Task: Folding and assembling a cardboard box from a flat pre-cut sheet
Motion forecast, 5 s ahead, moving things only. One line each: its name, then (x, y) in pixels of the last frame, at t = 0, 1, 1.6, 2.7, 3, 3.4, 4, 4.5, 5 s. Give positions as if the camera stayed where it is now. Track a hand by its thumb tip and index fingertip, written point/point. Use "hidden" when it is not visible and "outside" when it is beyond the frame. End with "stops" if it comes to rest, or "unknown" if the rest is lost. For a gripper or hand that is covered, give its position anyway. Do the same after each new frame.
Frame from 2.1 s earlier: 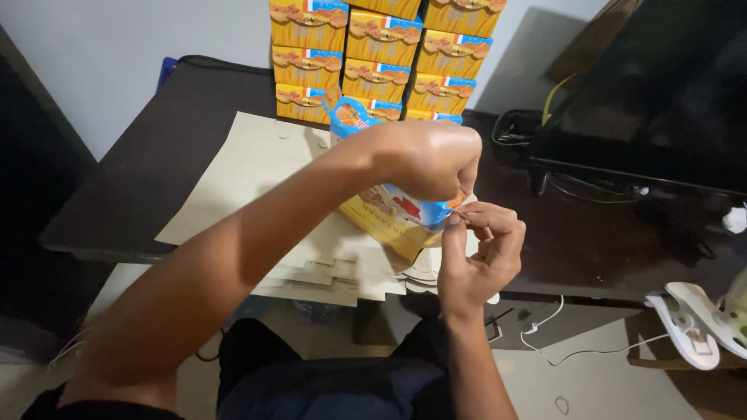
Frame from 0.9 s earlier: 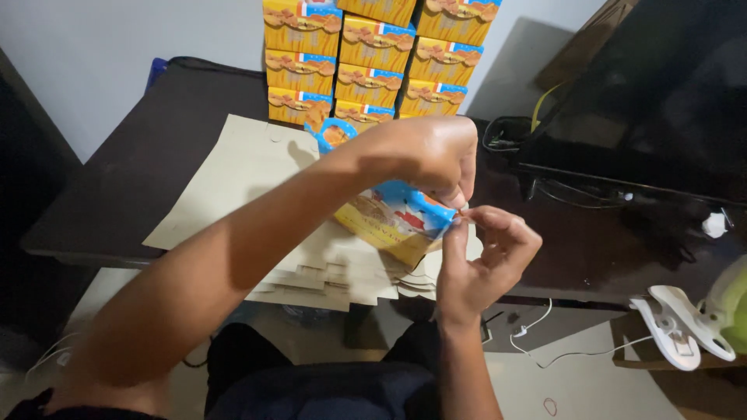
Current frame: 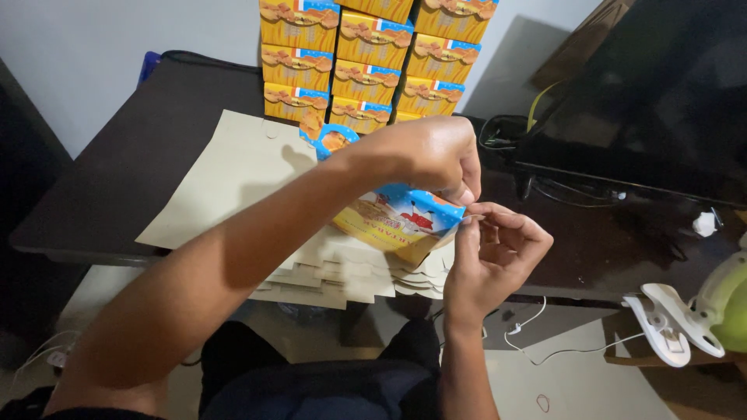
left hand: (467, 200)/(477, 202) (468, 192)/(475, 199) (465, 192)/(475, 196) (468, 196)/(475, 198) (471, 199)/(473, 194) (466, 193)/(472, 188) (471, 195)/(474, 189) (464, 185)/(471, 193) (447, 189)/(470, 195)
right hand: (473, 211)/(504, 221) (476, 199)/(503, 212) (477, 199)/(511, 207) (473, 195)/(509, 205) (472, 197)/(508, 206) (466, 218)/(489, 198) (439, 227)/(484, 205) (428, 224)/(480, 203) (441, 227)/(485, 209)

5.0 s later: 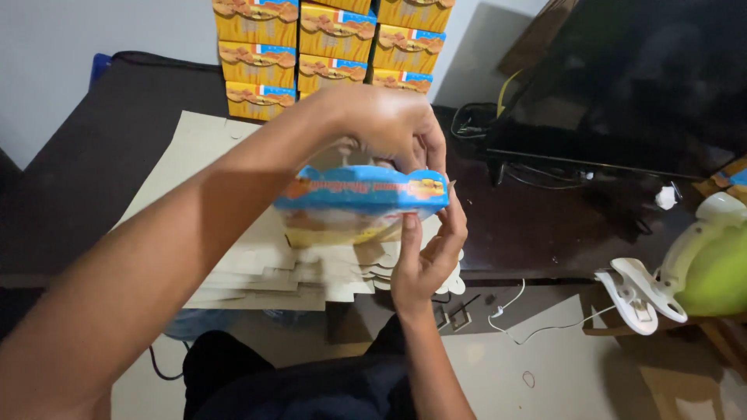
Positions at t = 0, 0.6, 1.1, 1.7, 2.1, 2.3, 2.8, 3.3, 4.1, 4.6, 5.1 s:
yellow and blue martabak cardboard box: (360, 201) (376, 230) (366, 202) (357, 196) stops
left hand: (415, 178)/(439, 183) (453, 164)/(458, 168) (445, 134)/(429, 127) (407, 116)/(393, 119) (414, 119)/(410, 109) (416, 119)/(412, 112) (418, 121)/(415, 109) (423, 120)/(420, 111) (422, 129)/(418, 128) (422, 126)/(413, 118) (429, 126)/(421, 106)
right hand: (412, 216)/(454, 196) (472, 201)/(482, 171) (443, 144)/(439, 124) (414, 155)/(415, 127) (417, 154)/(416, 128) (418, 155)/(416, 128) (421, 157)/(417, 130) (426, 152)/(424, 127) (440, 161)/(428, 129) (435, 157)/(430, 128) (432, 155)/(430, 133)

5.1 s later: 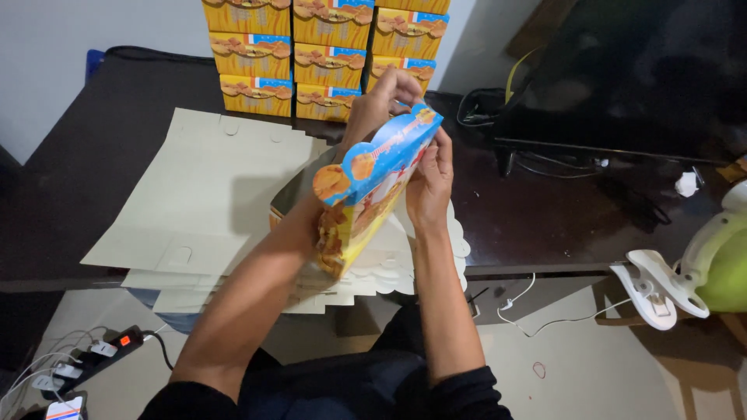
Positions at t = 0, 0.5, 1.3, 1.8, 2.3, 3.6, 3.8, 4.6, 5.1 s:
yellow and blue martabak cardboard box: (356, 196) (356, 195) (376, 177) (363, 176) (358, 166) (331, 191) stops
left hand: (428, 116)/(419, 95) (409, 107)/(412, 105) (366, 85)/(354, 39) (427, 162)/(415, 159) (404, 170)/(408, 168) (409, 204)/(407, 199) (402, 200)/(398, 198) (394, 206)/(402, 196) (406, 208)/(405, 198)
right hand: (432, 147)/(430, 123) (417, 146)/(432, 124) (434, 167)/(434, 120) (414, 184)/(442, 144) (404, 203)/(428, 181) (418, 202)/(426, 205) (408, 201)/(420, 204) stops

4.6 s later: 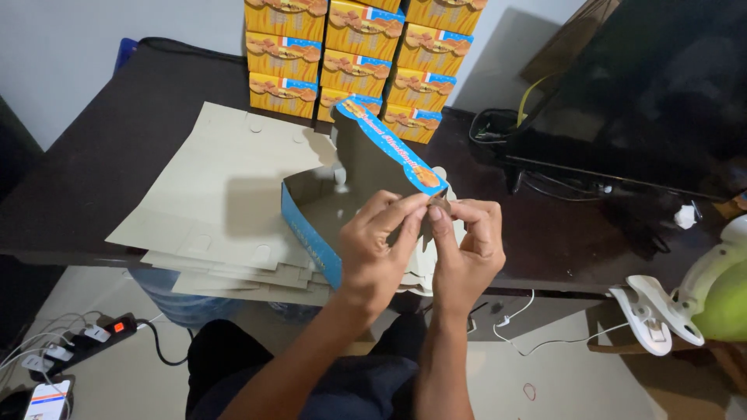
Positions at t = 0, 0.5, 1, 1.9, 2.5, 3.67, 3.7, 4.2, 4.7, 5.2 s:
yellow and blue martabak cardboard box: (356, 192) (356, 194) (353, 199) (354, 205) (362, 197) (354, 207) (354, 207) (357, 201) (370, 213) (370, 213)
left hand: (418, 210)/(428, 200) (430, 212)/(429, 202) (433, 214)/(430, 205) (445, 220)/(438, 212) (426, 216)/(427, 213) (440, 209)/(433, 199) (442, 207)/(430, 197) (443, 208)/(456, 204) (312, 211)/(273, 150) (308, 186)/(305, 169)
right hand: (432, 206)/(443, 208) (433, 209)/(444, 210) (435, 211)/(450, 213) (442, 223)/(452, 220) (431, 226)/(453, 216) (431, 230)/(460, 216) (432, 231)/(461, 216) (454, 214)/(472, 202) (457, 179)/(466, 169) (440, 185)/(454, 165)

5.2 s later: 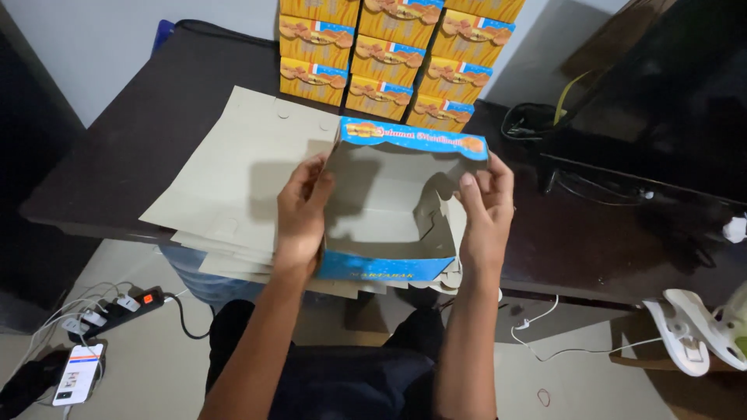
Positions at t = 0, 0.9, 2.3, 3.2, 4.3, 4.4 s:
yellow and blue martabak cardboard box: (394, 204) (397, 224) (395, 223) (393, 225) (401, 225) (401, 226)
left hand: (333, 173)/(331, 156) (325, 200)/(333, 165) (374, 223)/(362, 219) (341, 273)/(371, 233) (352, 266)/(369, 212) (353, 266)/(370, 213)
right hand: (469, 179)/(485, 159) (456, 203)/(447, 182) (465, 216)/(462, 229) (454, 223)/(456, 212) (479, 236)/(447, 207) (479, 234)/(447, 206)

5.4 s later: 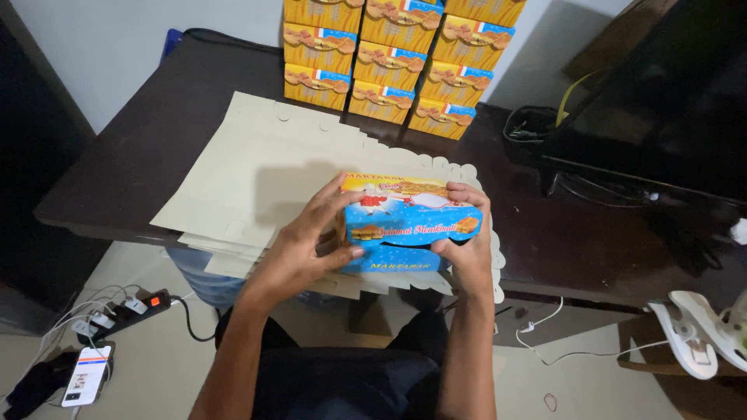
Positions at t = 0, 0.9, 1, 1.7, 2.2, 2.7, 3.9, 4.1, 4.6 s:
yellow and blue martabak cardboard box: (407, 222) (393, 211) (392, 211) (399, 209) (395, 208) (394, 208) (391, 210) stops
left hand: (360, 250)/(363, 195) (342, 246)/(358, 188) (351, 246)/(357, 190) (349, 234)/(357, 188) (345, 238)/(349, 197) (361, 237)/(349, 203) (354, 272)/(333, 168) (274, 277)/(288, 237) (152, 296)/(118, 258)
right hand: (438, 245)/(454, 196) (423, 246)/(443, 208) (431, 244)/(442, 210) (430, 240)/(443, 203) (425, 239)/(435, 209) (424, 239)/(436, 207) (440, 233)/(433, 204) (436, 237)/(430, 209) (436, 240)/(430, 210)

